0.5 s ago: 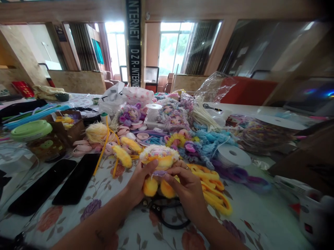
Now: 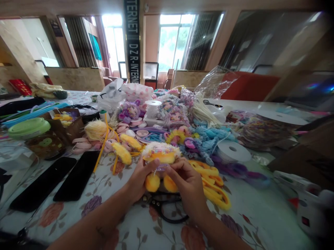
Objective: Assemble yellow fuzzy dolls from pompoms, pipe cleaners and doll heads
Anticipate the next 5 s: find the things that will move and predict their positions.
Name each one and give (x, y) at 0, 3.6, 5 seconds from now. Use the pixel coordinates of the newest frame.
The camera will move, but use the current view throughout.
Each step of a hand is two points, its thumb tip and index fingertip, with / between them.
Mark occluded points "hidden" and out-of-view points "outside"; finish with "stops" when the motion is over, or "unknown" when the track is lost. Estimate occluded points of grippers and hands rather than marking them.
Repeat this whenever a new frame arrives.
yellow fuzzy doll with curly hair: (160, 154) (169, 151) (161, 153)
yellow pompom pair on bead string: (161, 181) (172, 176) (166, 185)
left hand: (158, 159)/(159, 155) (164, 158)/(162, 145) (166, 168)/(165, 154)
right hand: (168, 165)/(170, 172) (176, 160)/(174, 151) (171, 172)/(170, 172)

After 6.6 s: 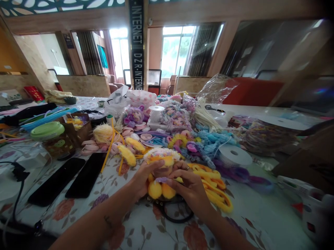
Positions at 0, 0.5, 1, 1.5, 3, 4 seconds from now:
yellow fuzzy doll with curly hair: (162, 159) (165, 159) (167, 159) (166, 159) (174, 131) (172, 130)
yellow pompom pair on bead string: (162, 188) (166, 185) (169, 185) (168, 183) (168, 150) (169, 153)
left hand: (164, 161)/(167, 163) (165, 160)/(170, 163) (172, 170)/(174, 164) (171, 171)/(173, 160) (169, 150)/(170, 123) (170, 144)/(171, 131)
right hand: (167, 178)/(168, 182) (171, 169)/(174, 175) (173, 167)/(178, 174) (173, 168)/(179, 172) (176, 144)/(181, 131) (176, 142)/(176, 131)

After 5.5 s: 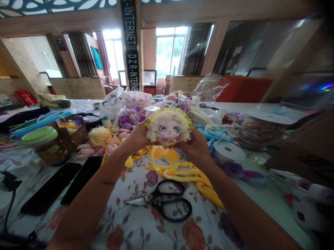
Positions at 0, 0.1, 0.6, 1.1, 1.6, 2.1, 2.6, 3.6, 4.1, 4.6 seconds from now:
yellow fuzzy doll with curly hair: (169, 128) (168, 128) (170, 128) (174, 126) (173, 127) (168, 131) (167, 134) (173, 128) (175, 126) (175, 130)
yellow pompom pair on bead string: (165, 153) (165, 153) (165, 153) (170, 158) (168, 155) (169, 158) (169, 159) (165, 154) (166, 152) (165, 155)
left hand: (164, 146)/(163, 122) (163, 146)/(163, 122) (163, 147)/(163, 123) (166, 148)/(163, 121) (166, 150)/(163, 123) (166, 146)/(166, 135) (166, 147)/(164, 140) (162, 148)/(160, 125) (166, 151)/(161, 114) (163, 146)/(159, 112)
right hand: (170, 141)/(176, 125) (170, 141)/(176, 126) (171, 141)/(177, 125) (178, 141)/(183, 123) (173, 142)/(180, 125) (171, 144)/(172, 135) (169, 145)/(172, 141) (178, 142)/(184, 122) stops

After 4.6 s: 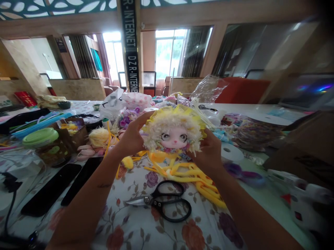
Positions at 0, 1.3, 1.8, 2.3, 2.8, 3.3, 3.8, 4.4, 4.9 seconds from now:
yellow fuzzy doll with curly hair: (174, 131) (161, 124) (165, 125) (158, 124) (159, 122) (165, 120) (166, 120) (168, 122) (170, 122)
yellow pompom pair on bead string: (164, 156) (164, 147) (168, 149) (177, 160) (165, 160) (164, 164) (170, 150) (170, 151) (171, 152)
left hand: (163, 147)/(159, 114) (163, 136)/(163, 122) (167, 139)/(166, 125) (161, 133)/(160, 125) (161, 134)/(161, 121) (162, 133)/(163, 119) (164, 132)/(165, 125) (165, 146)/(167, 132) (172, 147)/(173, 132)
right hand: (176, 145)/(183, 125) (171, 135)/(176, 137) (173, 137)/(174, 140) (168, 144)/(175, 146) (177, 150)/(168, 143) (175, 155)/(167, 150) (178, 138)/(174, 136) (177, 138)/(177, 136) (177, 140)/(178, 138)

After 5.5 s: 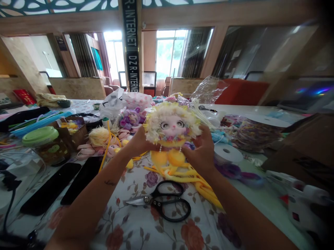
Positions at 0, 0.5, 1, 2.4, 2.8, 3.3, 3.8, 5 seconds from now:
yellow fuzzy doll with curly hair: (172, 125) (172, 134) (176, 127) (171, 125) (170, 126) (178, 135) (177, 131) (172, 124)
yellow pompom pair on bead string: (168, 156) (165, 162) (168, 159) (168, 149) (167, 151) (171, 165) (170, 159) (170, 151)
left hand: (168, 150)/(167, 124) (162, 155)/(165, 117) (166, 151)/(164, 126) (164, 137)/(165, 128) (164, 141)/(165, 128) (164, 149)/(165, 121) (165, 146)/(164, 118) (167, 142)/(163, 125)
right hand: (177, 142)/(188, 126) (179, 144)/(180, 134) (179, 145)/(184, 134) (175, 139)/(174, 132) (173, 142)/(175, 131) (182, 148)/(186, 134) (186, 143)/(188, 132) (174, 144)/(178, 131)

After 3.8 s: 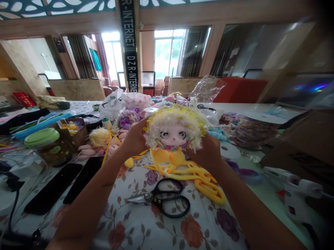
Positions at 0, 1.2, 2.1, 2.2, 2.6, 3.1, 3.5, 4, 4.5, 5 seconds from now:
yellow fuzzy doll with curly hair: (175, 130) (170, 123) (179, 127) (179, 127) (175, 130) (171, 133) (171, 128) (171, 121) stops
yellow pompom pair on bead string: (169, 156) (169, 150) (173, 156) (173, 156) (170, 156) (168, 152) (168, 149) (169, 146) (168, 148) (169, 149)
left hand: (163, 144)/(162, 117) (166, 140)/(161, 124) (166, 144)/(163, 117) (164, 142)/(163, 118) (159, 140)/(161, 121) (158, 141)/(162, 130) (160, 141)/(157, 121) (167, 137)/(164, 123) (166, 139)/(162, 123) (166, 137)/(160, 123)
right hand: (183, 141)/(185, 130) (172, 142)/(176, 129) (186, 141)/(186, 129) (187, 141)/(186, 130) (186, 139)/(184, 128) (176, 141)/(178, 133) (176, 140)/(178, 131) (176, 135)/(177, 125) (174, 137)/(177, 126) (174, 137)/(177, 126)

